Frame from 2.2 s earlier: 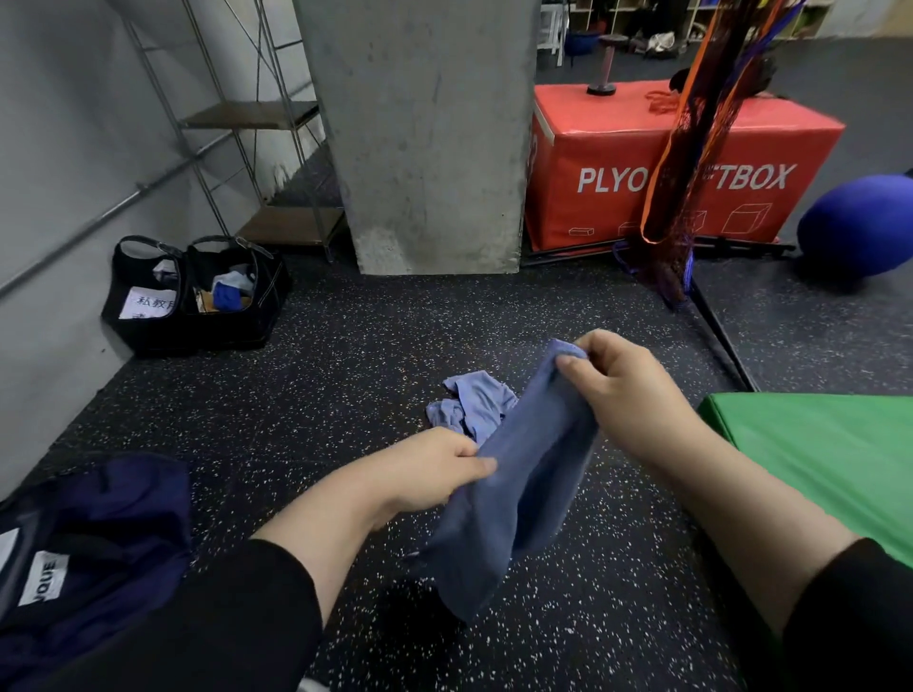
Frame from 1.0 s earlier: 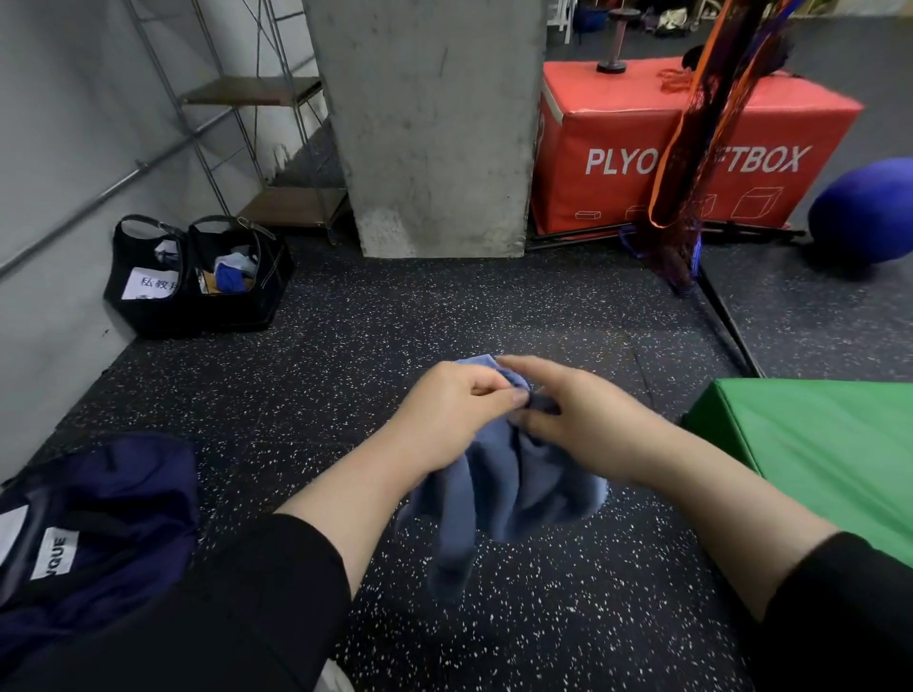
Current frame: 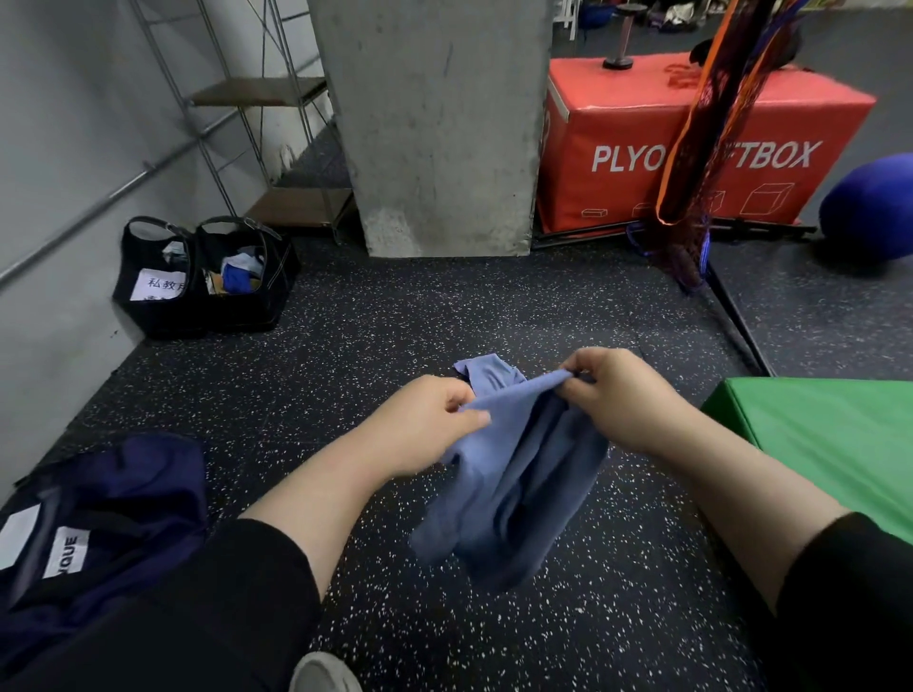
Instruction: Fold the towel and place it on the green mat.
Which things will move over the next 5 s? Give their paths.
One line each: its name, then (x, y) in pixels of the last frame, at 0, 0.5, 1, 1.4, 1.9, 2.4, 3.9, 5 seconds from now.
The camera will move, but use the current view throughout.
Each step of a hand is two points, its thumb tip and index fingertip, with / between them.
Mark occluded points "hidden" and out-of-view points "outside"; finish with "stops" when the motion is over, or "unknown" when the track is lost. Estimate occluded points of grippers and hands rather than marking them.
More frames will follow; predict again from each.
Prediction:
blue towel: (516, 478) (517, 475) (534, 451) (503, 462) (501, 473) (519, 467) (555, 425) (503, 476)
left hand: (485, 414)/(460, 429) (497, 406)/(474, 418) (472, 354)/(466, 367) (501, 375)/(494, 389) (511, 371)/(515, 390) (501, 405)/(521, 368) (414, 352)/(413, 374) (510, 447)/(508, 411)
right hand: (556, 382)/(554, 389) (534, 395)/(542, 407) (554, 365)/(568, 387) (525, 372)/(530, 406) (519, 383)/(521, 402) (538, 397)/(518, 408) (685, 352)/(665, 349) (507, 367)/(516, 385)

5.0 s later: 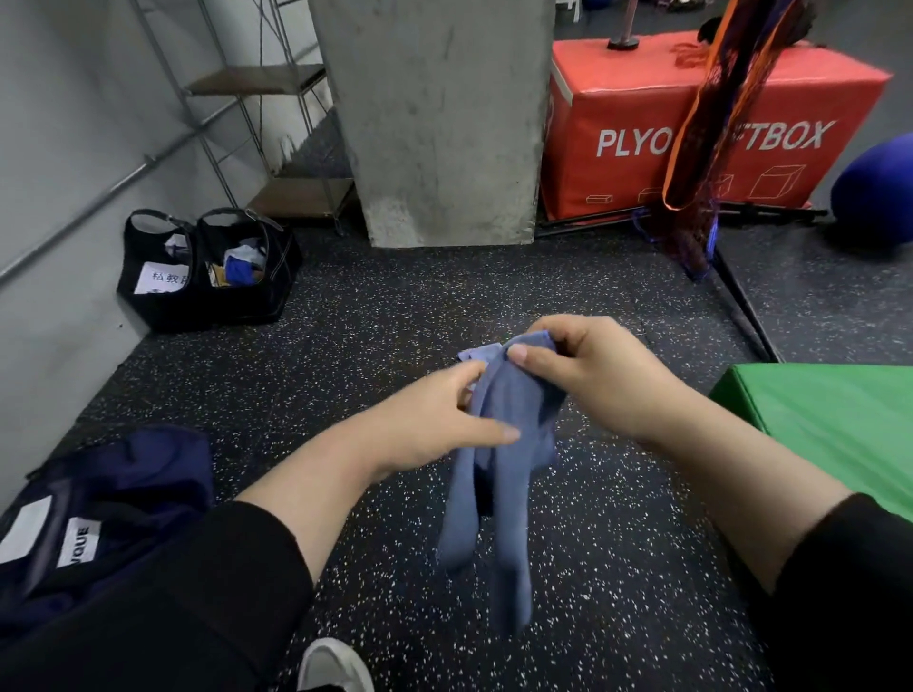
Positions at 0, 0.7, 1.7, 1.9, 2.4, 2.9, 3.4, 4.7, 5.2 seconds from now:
blue towel: (506, 464) (514, 394) (525, 443) (532, 480) (550, 442) (521, 416) (539, 451) (531, 420) (541, 415)
left hand: (514, 434)/(511, 399) (383, 354)/(380, 373) (531, 353)/(529, 378) (559, 382)/(569, 385) (515, 417)/(485, 408) (486, 364)/(461, 375) (491, 396)/(495, 409) (543, 460)/(545, 436) (484, 515)/(486, 491)
right hand: (510, 353)/(519, 371) (651, 314)/(656, 340) (543, 367)/(518, 388) (544, 345)/(523, 376) (569, 378)/(543, 383) (573, 356)/(579, 374) (548, 374)/(556, 389) (564, 312)/(565, 314) (631, 308)/(622, 312)

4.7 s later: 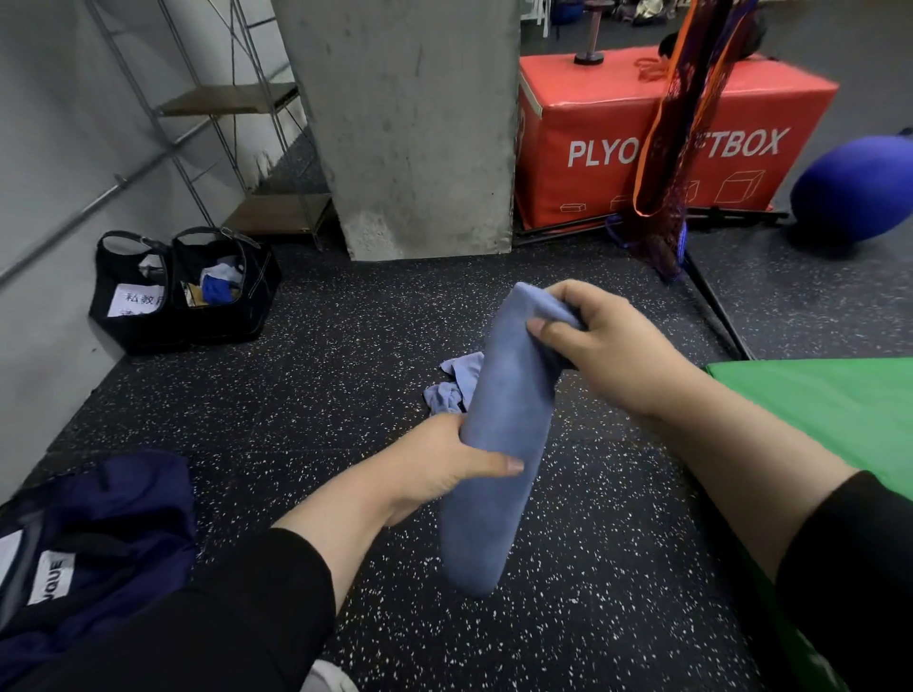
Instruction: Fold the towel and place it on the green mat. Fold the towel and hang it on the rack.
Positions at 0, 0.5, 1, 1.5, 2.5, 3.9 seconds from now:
blue towel: (504, 428) (514, 422) (524, 395) (665, 344) outside outside
left hand: (517, 466)/(519, 443) (462, 525)/(465, 500) (425, 441)/(433, 427) (544, 362)/(548, 352) outside outside
right hand: (530, 322)/(531, 323) (595, 315)/(587, 320) (639, 339)/(633, 340) (816, 304)/(820, 310) outside outside

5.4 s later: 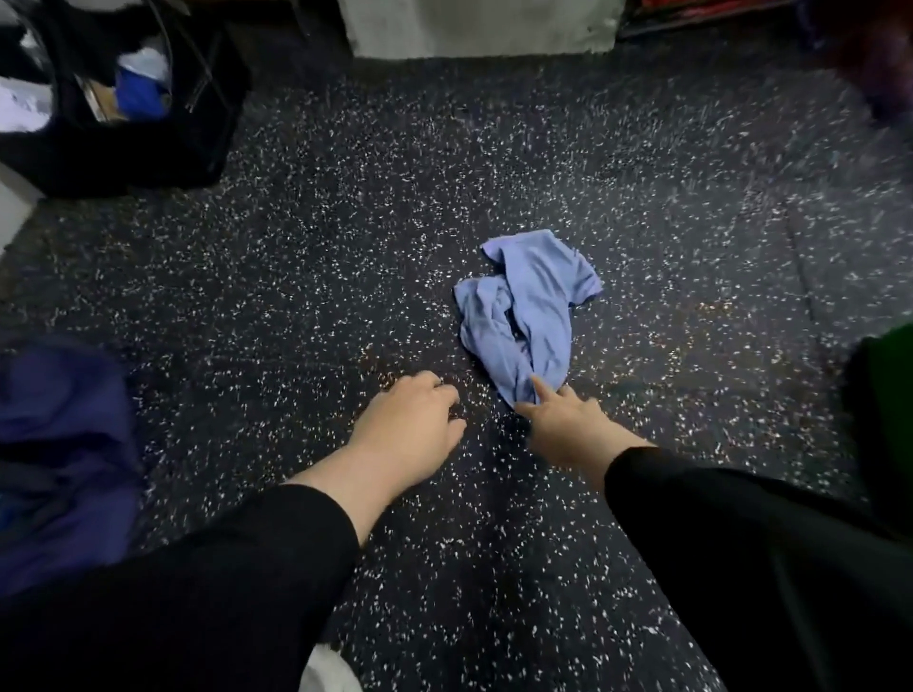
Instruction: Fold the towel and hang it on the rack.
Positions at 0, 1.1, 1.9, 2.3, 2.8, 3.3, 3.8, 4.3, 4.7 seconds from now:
blue towel: (528, 307) (732, 525) (894, 651) (885, 557) (842, 573) (789, 589) (810, 474) (781, 675) (825, 613)
left hand: (464, 416)/(452, 399) outside unknown

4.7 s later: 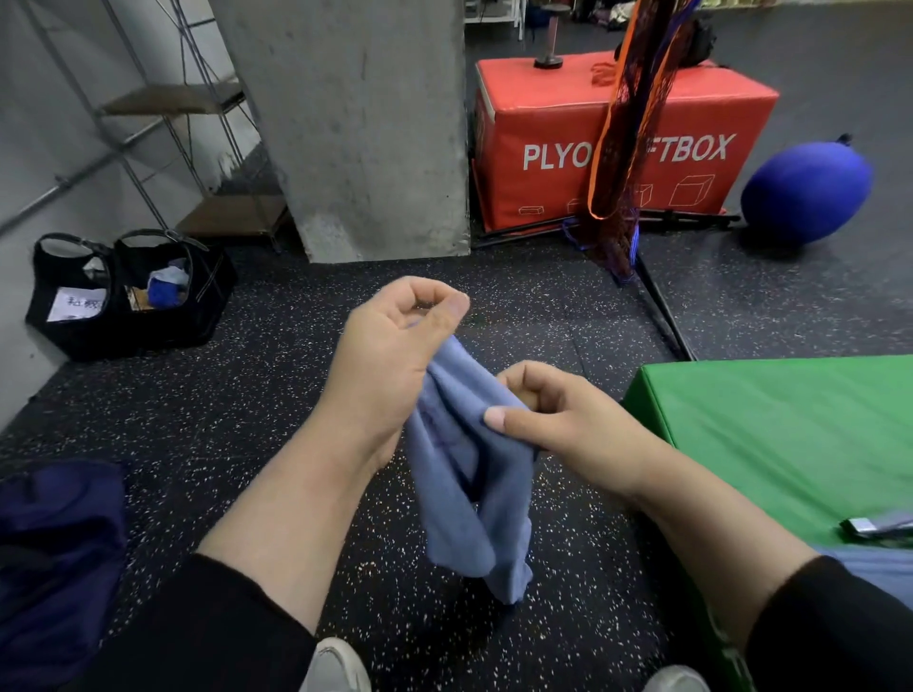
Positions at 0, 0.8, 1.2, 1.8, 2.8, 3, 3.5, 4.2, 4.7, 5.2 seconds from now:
blue towel: (474, 464) (484, 431) (494, 489) (495, 475) (496, 467) (509, 494) (505, 445) (529, 499) (538, 470) (511, 491)
left hand: (461, 295)/(459, 306) (376, 296)/(379, 321) (500, 381)/(477, 404) (454, 367)/(442, 398) (418, 361)/(421, 343) (462, 352)/(465, 332) (507, 374)/(511, 340) (531, 390)/(562, 354) (537, 454)/(550, 413) (410, 449)/(414, 461)
right hand: (486, 418)/(497, 415) (516, 400)/(541, 422) (504, 418)/(510, 411) (524, 406)/(542, 410) (545, 402)/(542, 414) (524, 394)/(515, 405) (527, 391)/(508, 412) (542, 370)/(525, 391) (554, 400)/(528, 409) (628, 374)/(606, 379)

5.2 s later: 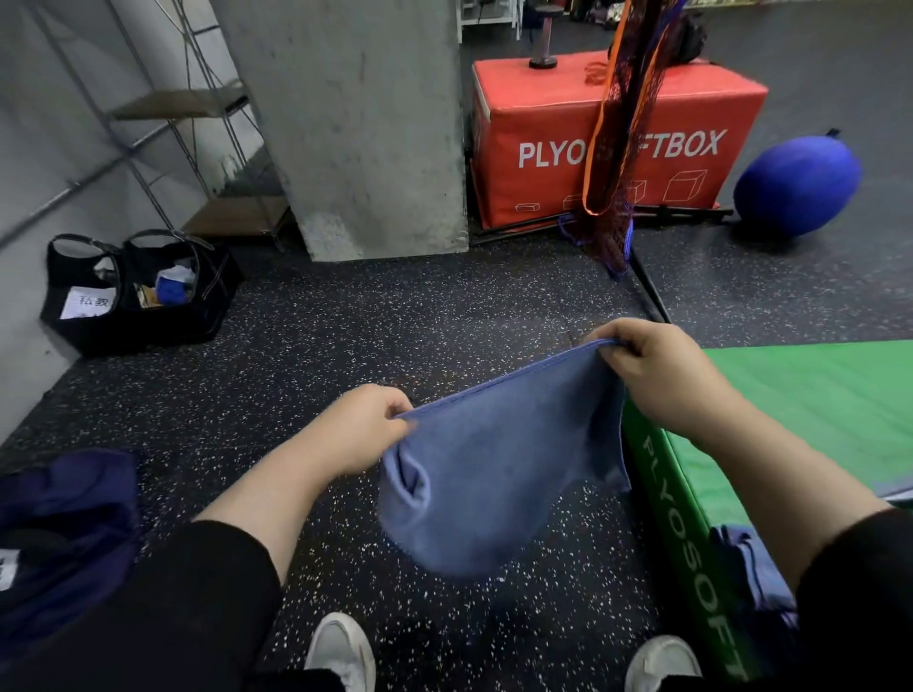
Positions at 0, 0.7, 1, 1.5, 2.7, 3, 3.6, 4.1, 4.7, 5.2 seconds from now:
blue towel: (499, 457) (480, 439) (487, 434) (458, 402) (519, 428) (485, 424) (478, 395) (473, 454) (488, 451) (494, 413)
left hand: (407, 422)/(411, 433) (332, 400)/(357, 393) (339, 384)/(352, 381) (394, 334)/(398, 331) (465, 427)/(469, 428) (375, 405)/(383, 417) (337, 332)/(350, 342) (421, 351)/(416, 365) (486, 360)/(485, 373) (482, 364)/(491, 383)
right hand: (605, 348)/(584, 352) (624, 366)/(613, 370) (636, 360)/(622, 364) (613, 373)/(620, 355) (550, 326)/(536, 330) (594, 326)/(580, 331) (617, 324)/(600, 332) (554, 374)/(550, 378) (492, 374)/(476, 381) (529, 364)/(507, 363)

